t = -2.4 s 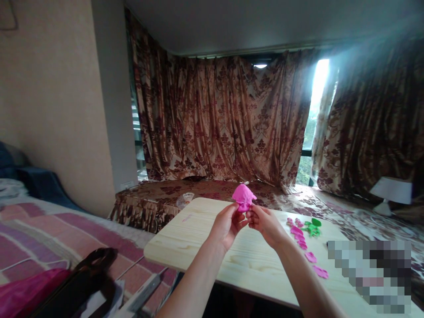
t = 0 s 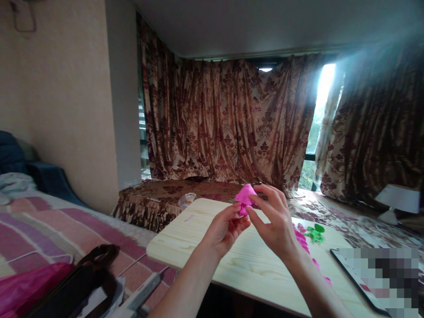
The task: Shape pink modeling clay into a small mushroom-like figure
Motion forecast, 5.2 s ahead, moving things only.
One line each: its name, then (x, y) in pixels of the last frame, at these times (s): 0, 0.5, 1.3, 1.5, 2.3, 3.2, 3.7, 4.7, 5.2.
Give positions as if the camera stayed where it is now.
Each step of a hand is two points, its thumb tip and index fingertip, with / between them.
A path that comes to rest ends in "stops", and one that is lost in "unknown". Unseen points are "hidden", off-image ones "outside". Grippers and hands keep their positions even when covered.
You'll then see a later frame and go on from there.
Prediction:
pink clay mushroom figure: (246, 198) (251, 195) (249, 197) (244, 211) (238, 216) stops
left hand: (241, 206)/(240, 207) (244, 205)/(246, 205) (243, 206)/(248, 205) (239, 214)/(243, 216) (238, 219)/(239, 218) (241, 208)/(243, 207) stops
right hand: (254, 208)/(249, 198) (263, 205)/(259, 202) (269, 195)/(268, 182) (259, 209)/(256, 200) (242, 219)/(241, 214) (247, 220)/(247, 214) (244, 214)/(241, 208) stops

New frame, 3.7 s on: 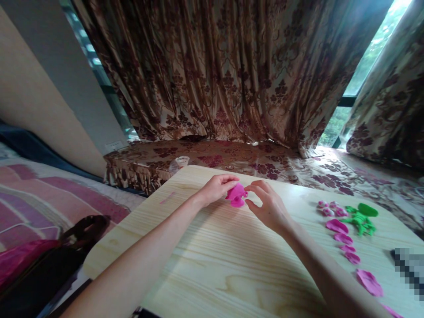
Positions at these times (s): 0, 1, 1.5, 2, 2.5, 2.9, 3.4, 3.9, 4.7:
pink clay mushroom figure: (237, 195) (238, 196) (239, 197) (238, 197) (240, 197) (241, 197) (244, 198) stops
left hand: (240, 183)/(242, 181) (242, 186)/(243, 183) (242, 187)/(244, 182) (242, 186)/(243, 182) (243, 186)/(244, 184) (243, 186)/(245, 184) (246, 186)/(248, 188) stops
right hand: (250, 199)/(244, 191) (251, 200)/(248, 193) (249, 201)/(248, 193) (249, 204)/(246, 194) (249, 201)/(246, 201) (249, 205)/(246, 199) (250, 208)/(251, 198) (254, 205)/(252, 202) (255, 202)/(253, 200)

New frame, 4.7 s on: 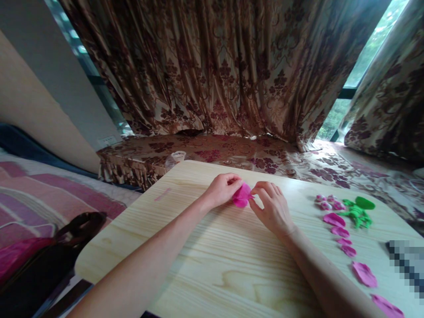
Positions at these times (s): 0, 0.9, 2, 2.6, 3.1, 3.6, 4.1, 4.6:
left hand: (243, 182)/(245, 185) (245, 180)/(244, 191) (249, 206)/(250, 184) (247, 201)/(250, 188) (249, 206)/(250, 194) (249, 205)/(248, 195) (247, 203)/(248, 176) (246, 194)/(245, 178)

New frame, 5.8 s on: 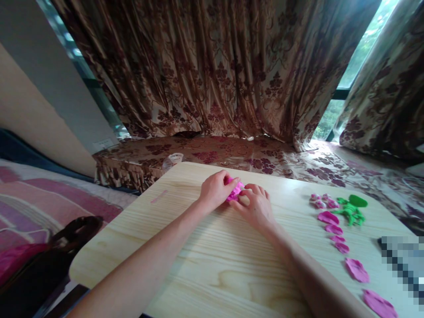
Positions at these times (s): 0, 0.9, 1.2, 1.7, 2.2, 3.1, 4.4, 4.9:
pink clay mushroom figure: (235, 190) (236, 191) (238, 191) (239, 190) (246, 169) (273, 96) (273, 96) (267, 96)
left hand: (238, 179)/(230, 184) (234, 178)/(232, 182) (235, 180)/(232, 178) (234, 179)/(236, 179) (230, 171)/(235, 172) (265, 117)/(260, 117) (272, 114)/(253, 113) (272, 115)/(249, 107)
right hand: (234, 201)/(239, 196) (233, 201)/(236, 193) (237, 199)/(239, 200) (237, 198)/(240, 199) (243, 180)/(241, 178) (279, 117)/(290, 100) (296, 108)/(297, 95) (286, 117)/(288, 99)

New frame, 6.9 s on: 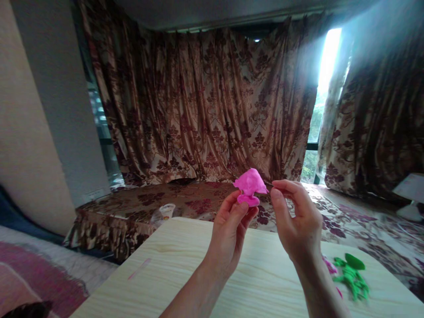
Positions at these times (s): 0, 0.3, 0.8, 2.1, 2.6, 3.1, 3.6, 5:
left hand: (246, 203)/(242, 192) (247, 204)/(241, 192) (252, 206)/(245, 195) (257, 211)/(249, 197) (256, 210)/(248, 196) (254, 210)/(247, 195) (256, 211)/(248, 196) (255, 210)/(240, 196)
right hand: (275, 194)/(273, 185) (265, 196)/(267, 184) (271, 194)/(267, 191) (269, 198)/(263, 190) (265, 204)/(263, 187) (262, 203)/(262, 187) (267, 198)/(261, 190) (256, 202)/(257, 189)

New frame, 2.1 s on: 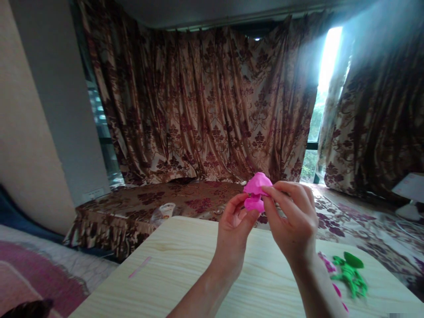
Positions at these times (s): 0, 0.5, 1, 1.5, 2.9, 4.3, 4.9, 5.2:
left hand: (256, 210)/(249, 196) (256, 209)/(248, 195) (254, 208)/(246, 194) (256, 210)/(247, 195) (255, 209)/(240, 195) (261, 212)/(244, 201) stops
right hand: (269, 197)/(263, 189) (265, 203)/(263, 186) (262, 202)/(261, 186) (266, 197)/(261, 189) (255, 201)/(257, 188) (258, 199)/(257, 188) (253, 200)/(253, 191) (256, 199)/(254, 190)

